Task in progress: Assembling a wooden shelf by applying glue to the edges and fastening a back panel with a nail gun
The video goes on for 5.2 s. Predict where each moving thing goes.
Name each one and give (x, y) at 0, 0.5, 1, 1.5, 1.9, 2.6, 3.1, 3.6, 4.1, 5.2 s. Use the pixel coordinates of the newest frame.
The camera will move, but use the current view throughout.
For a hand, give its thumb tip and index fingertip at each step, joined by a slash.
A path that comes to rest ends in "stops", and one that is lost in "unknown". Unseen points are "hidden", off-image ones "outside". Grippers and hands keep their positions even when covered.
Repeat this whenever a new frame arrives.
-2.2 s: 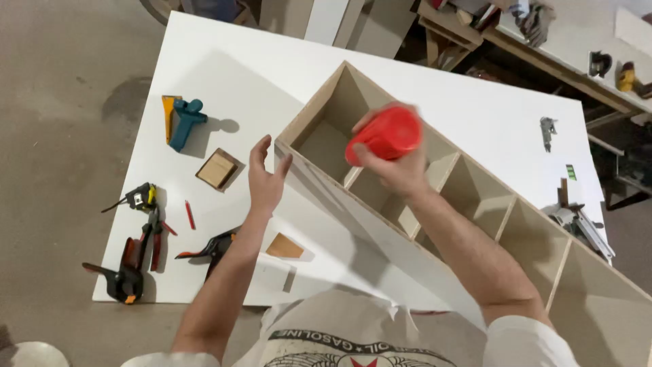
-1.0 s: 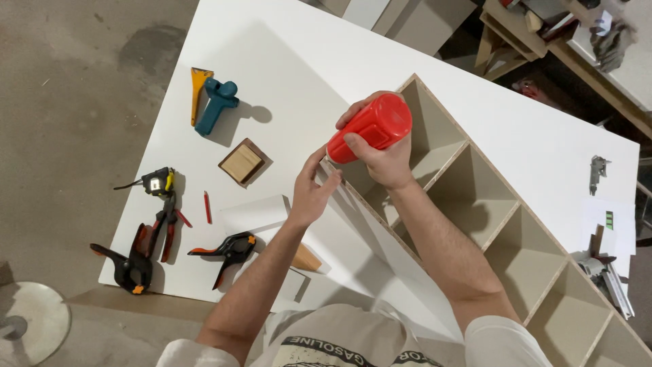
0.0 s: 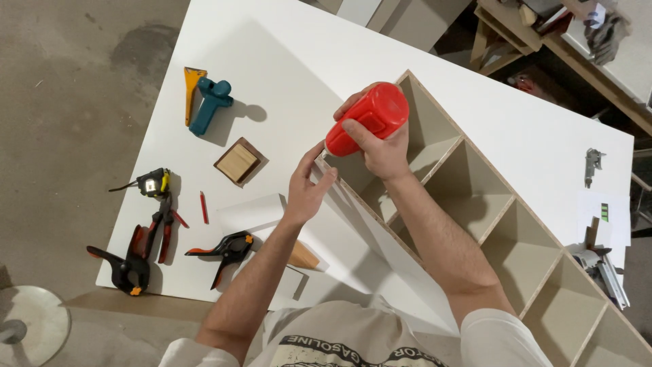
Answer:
red glue bottle: (369, 118) (375, 113) (385, 101) (407, 82) (423, 67) (443, 40) (454, 33) (463, 35) (479, 53) (518, 102)
left hand: (336, 169)/(326, 140) (336, 169)/(326, 141) (334, 171)/(324, 141) (330, 169)/(323, 142) (328, 170)/(324, 142) (327, 168)/(323, 140) (328, 169)/(323, 140) (328, 169)/(323, 141) (326, 170)/(319, 141) (321, 169)/(318, 141)
right hand: (339, 125)/(364, 94) (348, 115)/(371, 88) (361, 98)/(385, 72) (387, 76)/(400, 61) (405, 59)/(420, 45) (425, 31)/(448, 15) (440, 19)/(460, 9) (454, 16)/(472, 11) (471, 37)/(491, 29) (513, 87)/(535, 76)

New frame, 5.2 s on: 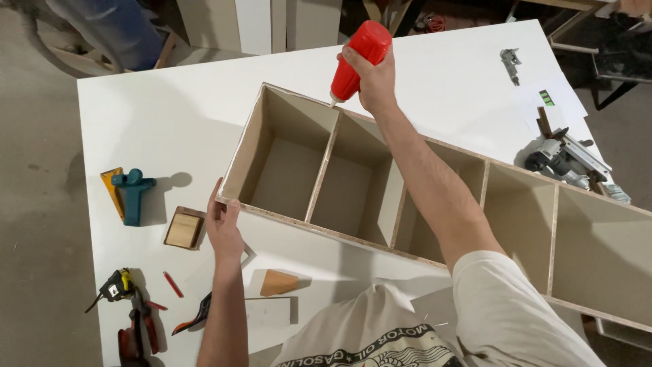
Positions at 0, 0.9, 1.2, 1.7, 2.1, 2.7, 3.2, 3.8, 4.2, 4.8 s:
red glue bottle: (361, 60) (421, 85) (442, 93) (472, 103) (493, 113) (532, 129) (562, 141) (596, 154) (619, 162) outside
left hand: (234, 202)/(221, 179) (318, 242)/(307, 215) (358, 228)/(342, 244) (373, 209)/(365, 214) (373, 212)/(363, 213) (368, 211)/(358, 212) (368, 212)/(358, 211) (367, 211)/(354, 210) stops
right hand: (344, 52)/(361, 32) (408, 73)/(423, 60) (431, 82)/(445, 68) (462, 92)/(477, 78) (484, 103)/(500, 89) (524, 117)/(540, 107) (556, 128)/(572, 118) (592, 140)/(611, 133) (616, 149)/(634, 144) (651, 161)/outside

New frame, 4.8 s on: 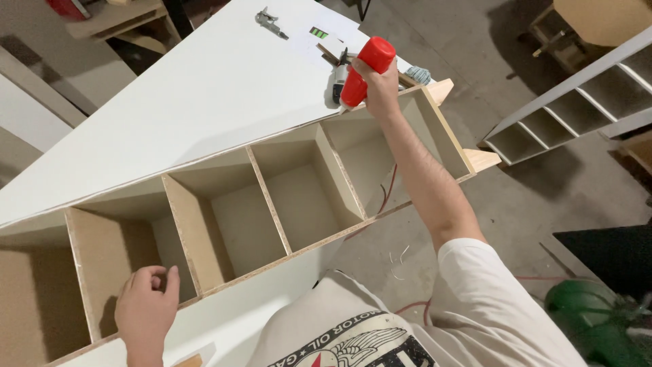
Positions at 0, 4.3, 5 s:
red glue bottle: (367, 71) (519, 131) (532, 156)
right hand: (353, 63)/(370, 46) (517, 118)/(532, 117) (529, 142)/(547, 142)

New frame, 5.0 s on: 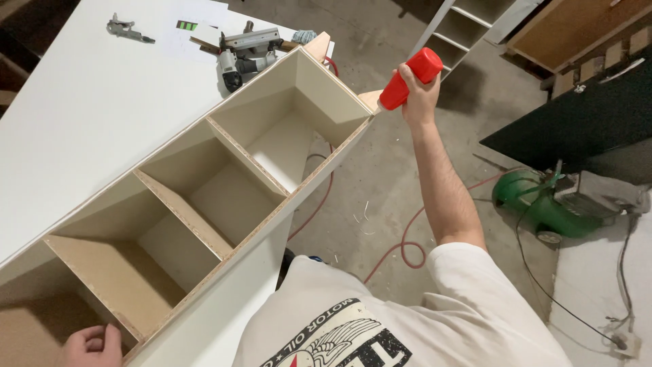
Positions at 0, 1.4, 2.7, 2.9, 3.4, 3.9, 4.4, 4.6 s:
red glue bottle: (410, 79) outside outside outside outside outside outside outside
left hand: (114, 327)/(107, 334) outside outside outside outside outside stops
right hand: (402, 67)/(417, 61) outside outside outside outside outside outside outside

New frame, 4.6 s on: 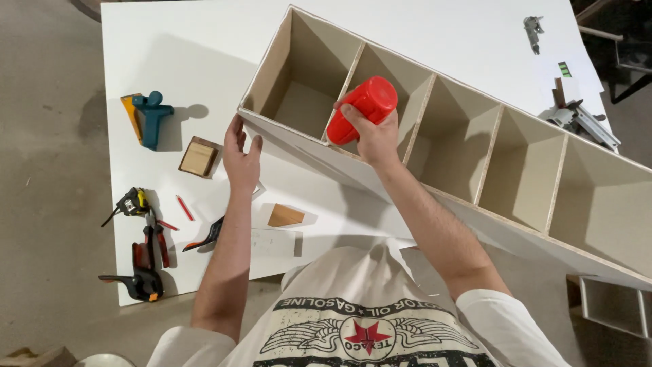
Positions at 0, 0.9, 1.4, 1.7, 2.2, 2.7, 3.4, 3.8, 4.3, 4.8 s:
red glue bottle: (363, 109) (415, 134) (447, 151) (467, 162) (505, 181) (536, 196) (574, 217) (603, 231) (630, 248) outside
left hand: (258, 138)/(236, 117) (256, 138)/(235, 115) (253, 138)/(232, 117) (254, 139)/(235, 115) (254, 141)/(247, 130) (265, 151)/(245, 135) (357, 214)/(356, 204) (374, 221)/(375, 212) (387, 225)/(389, 216) (401, 223)/(402, 207)
right hand: (342, 112)/(361, 91) (393, 133)/(414, 117) (427, 147)/(446, 135) (447, 157)/(470, 144) (490, 174)/(501, 168) (520, 189)/(535, 183) (555, 205)/(580, 203) (589, 218)/(611, 219) (619, 233)/(639, 236) outside

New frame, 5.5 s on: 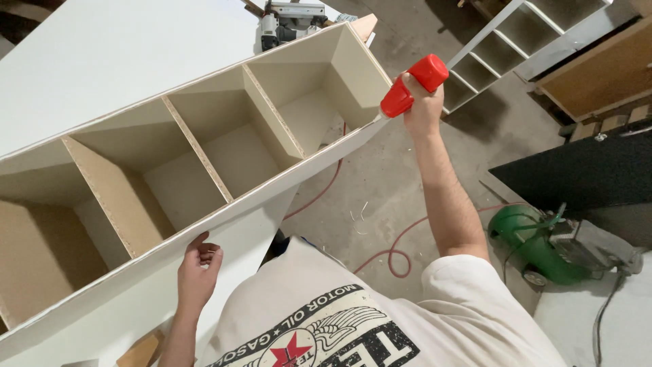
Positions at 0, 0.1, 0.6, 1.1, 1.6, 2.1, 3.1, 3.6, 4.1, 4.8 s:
red glue bottle: (414, 86) (417, 84) (438, 73) (446, 71) (270, 105) outside outside outside outside outside
left hand: (218, 253)/(207, 235) (218, 252)/(207, 235) (218, 252)/(208, 235) (218, 253)/(207, 235) (202, 271)/(193, 258) (149, 312)/(136, 301) (112, 318)/(88, 308) (113, 318)/(89, 308) (105, 324)/(89, 311) (98, 328)/(77, 317)
right hand: (404, 77)/(415, 75) (407, 75)/(418, 73) (430, 64)/(446, 61) (439, 63)/(458, 54) (261, 97)/(269, 76) outside outside outside outside outside

